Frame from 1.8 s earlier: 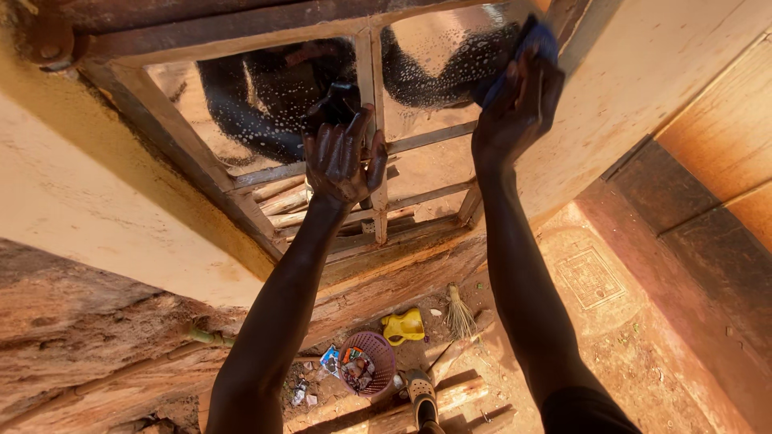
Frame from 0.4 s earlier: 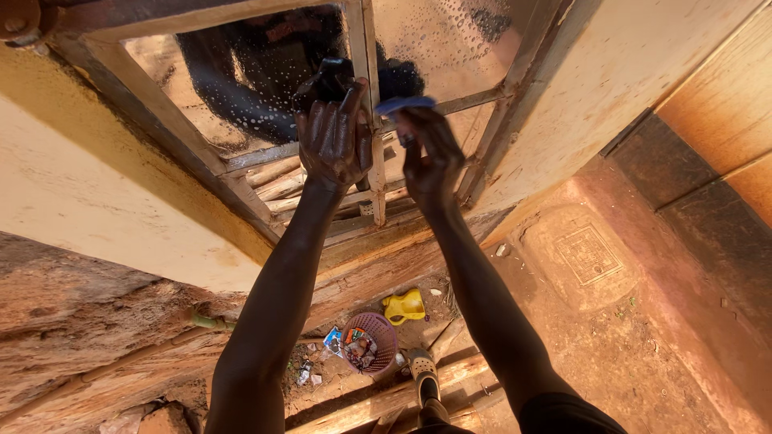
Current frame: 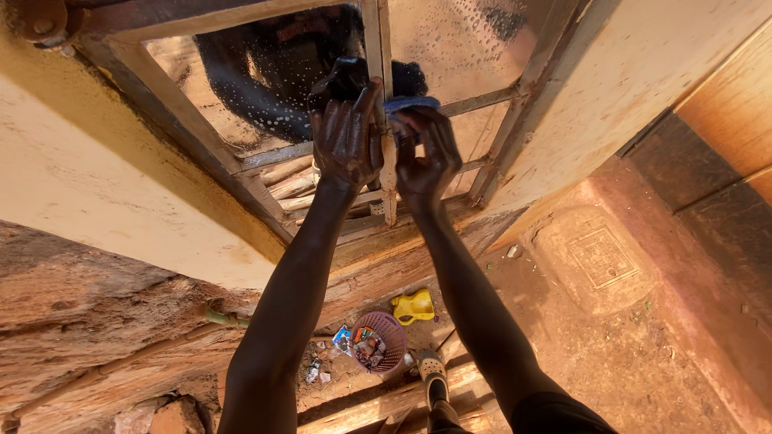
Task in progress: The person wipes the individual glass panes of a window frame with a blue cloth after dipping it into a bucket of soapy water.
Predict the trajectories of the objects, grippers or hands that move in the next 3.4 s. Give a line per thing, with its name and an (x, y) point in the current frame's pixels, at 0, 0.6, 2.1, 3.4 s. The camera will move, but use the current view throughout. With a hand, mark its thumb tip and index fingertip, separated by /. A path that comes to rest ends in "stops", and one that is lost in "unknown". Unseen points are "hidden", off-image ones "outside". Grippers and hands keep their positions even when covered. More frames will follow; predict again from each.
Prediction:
blue cloth: (410, 106) (468, 115) (395, 122) (381, 68)
left hand: (376, 111)/(370, 77) (366, 117)/(369, 78) (365, 111)/(365, 84) (331, 150)/(329, 147)
right hand: (402, 124)/(404, 115) (468, 120)/(483, 98) (374, 147)/(376, 136) (362, 85)/(365, 79)

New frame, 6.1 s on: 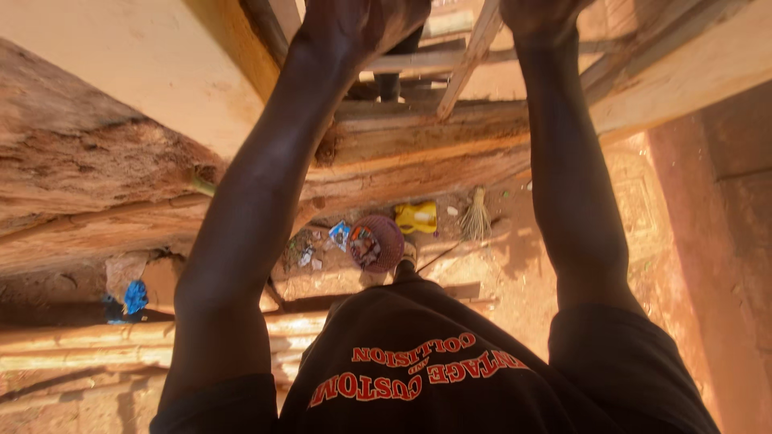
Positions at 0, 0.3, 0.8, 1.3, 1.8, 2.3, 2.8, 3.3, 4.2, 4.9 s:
blue cloth: hidden outside outside outside (492, 43) outside outside (327, 16) (424, 37) (321, 61)
left hand: outside/(410, 2) outside outside outside (442, 63)/(462, 37) outside (365, 3)/outside (319, 30)/(319, 13) (407, 60)/(418, 41) (320, 113)/(324, 90)
right hand: (483, 36)/(507, 37) outside outside outside (484, 43)/(505, 23) outside (396, 2)/outside (344, 4)/outside (443, 40)/(437, 31) (318, 90)/(322, 48)

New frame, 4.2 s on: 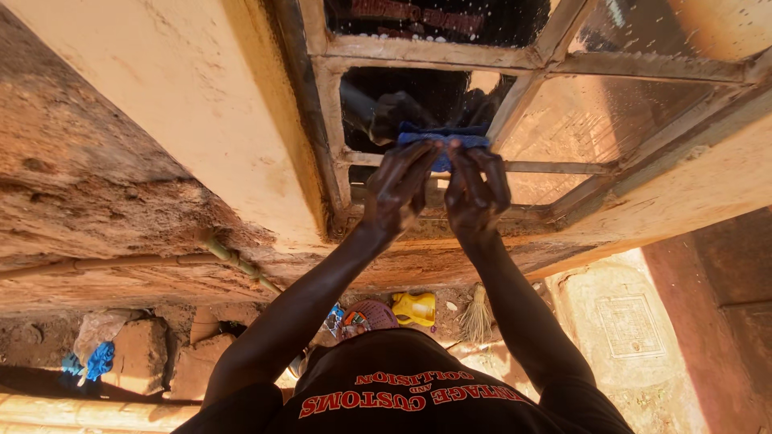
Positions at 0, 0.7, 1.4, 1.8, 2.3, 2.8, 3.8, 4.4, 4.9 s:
blue cloth: (443, 145) (353, 153) (317, 35) (298, 23) (317, 111) (332, 104) (344, 164) (341, 176) (359, 176)
left hand: (426, 160)/(437, 147) (344, 194)/(352, 176) (360, 191)/(353, 175) (363, 194)/(359, 181) (352, 192)/(362, 187) (354, 200)/(361, 189) (363, 204)/(369, 189) (357, 218)/(362, 212) (379, 214)/(385, 207)
right hand: (459, 149)/(455, 142) (345, 175)/(357, 143) (297, 78)/(299, 62) (274, 66)/(277, 59) (328, 140)/(311, 129) (324, 128)/(317, 118) (353, 187)/(342, 177) (350, 199)/(337, 187) (367, 198)/(359, 186)

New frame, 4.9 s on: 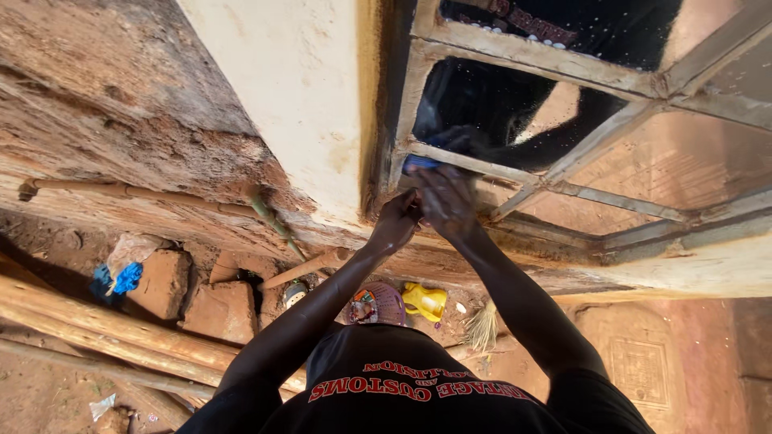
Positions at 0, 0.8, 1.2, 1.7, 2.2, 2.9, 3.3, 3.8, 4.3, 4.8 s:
blue cloth: (419, 165) (563, 195) (497, 177) (502, 194) (495, 193) (415, 166) (398, 167) (380, 164) (377, 174) (383, 148)
left hand: (425, 206)/(432, 200) (434, 210)/(440, 203) (437, 212)/(443, 207) (424, 217)/(431, 214) (415, 218)/(422, 215) (403, 232)/(409, 223) (396, 242)/(403, 229) (397, 251)/(396, 246) (394, 249)/(397, 241) (396, 254)/(397, 250)
right hand: (421, 189)/(416, 176) (581, 203)/(582, 196) (502, 168)/(517, 175) (520, 188)/(529, 193) (499, 194)/(515, 194) (429, 174)/(431, 172) (408, 171)/(409, 169) (383, 160)/(385, 161) (384, 165)/(383, 163) (386, 139)/(386, 139)

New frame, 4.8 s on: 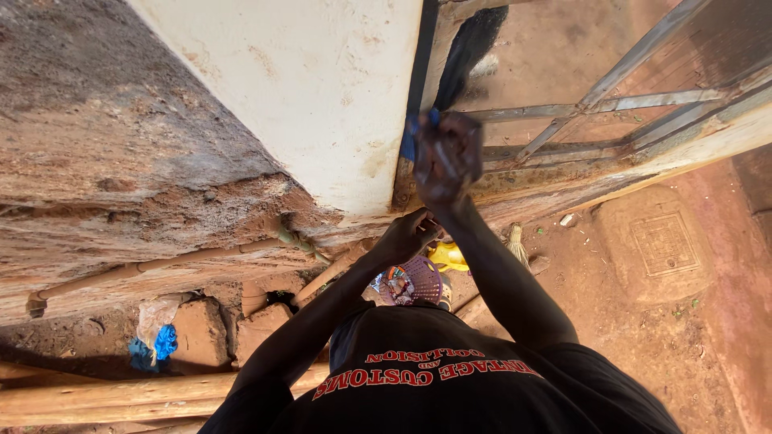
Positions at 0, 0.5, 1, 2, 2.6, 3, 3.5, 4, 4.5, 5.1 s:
blue cloth: (416, 135) (429, 64) (412, 147) (409, 181) (499, 178) (508, 191) (492, 213) (444, 157) (505, 149) (524, 157)
left hand: (440, 231)/(438, 226) (440, 225)/(439, 221) (431, 218)/(429, 213) (430, 211)/(412, 181) (486, 197)/(484, 185) (502, 197)/(491, 186) (481, 199)/(472, 195) (431, 197)/(433, 182) (453, 209)/(453, 201) (460, 213)/(458, 205)
right hand: (416, 124)/(418, 125) (449, 52)/(443, 48) (420, 144)/(419, 147) (420, 171)/(422, 168) (515, 175)/(526, 155) (520, 191)/(530, 179) (490, 207)/(494, 196) (450, 175)/(447, 163) (512, 139)/(513, 136) (541, 145)/(542, 144)

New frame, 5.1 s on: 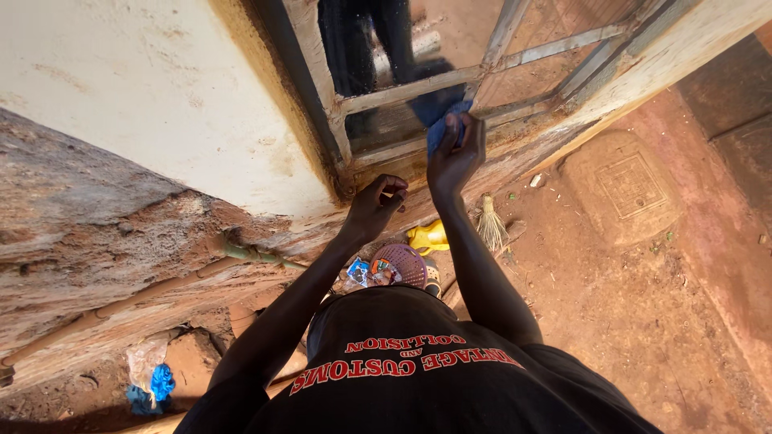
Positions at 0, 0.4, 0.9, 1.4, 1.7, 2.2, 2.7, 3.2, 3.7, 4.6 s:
blue cloth: (444, 127) (429, 145) (362, 157) (378, 141) (393, 127) (424, 118) (461, 2) (430, 47) outside (348, 11)
left hand: (404, 194)/(402, 187) (388, 201)/(389, 191) (373, 205)/(377, 193) (394, 202)/(391, 188) (396, 196)/(394, 191) (407, 194)/(407, 185) (400, 161)/(405, 155) (375, 106)/(403, 112) (370, 107)/(397, 121) (371, 119)/(389, 125)
right hand: (456, 112)/(459, 111) (429, 139)/(430, 140) (377, 167)/(367, 159) (376, 146)/(377, 142) (394, 127)/(394, 119) (434, 113)/(438, 107) (431, 34)/(442, 37) (421, 57)/(414, 53) (419, 28)/(414, 9) (357, 46)/(334, 22)

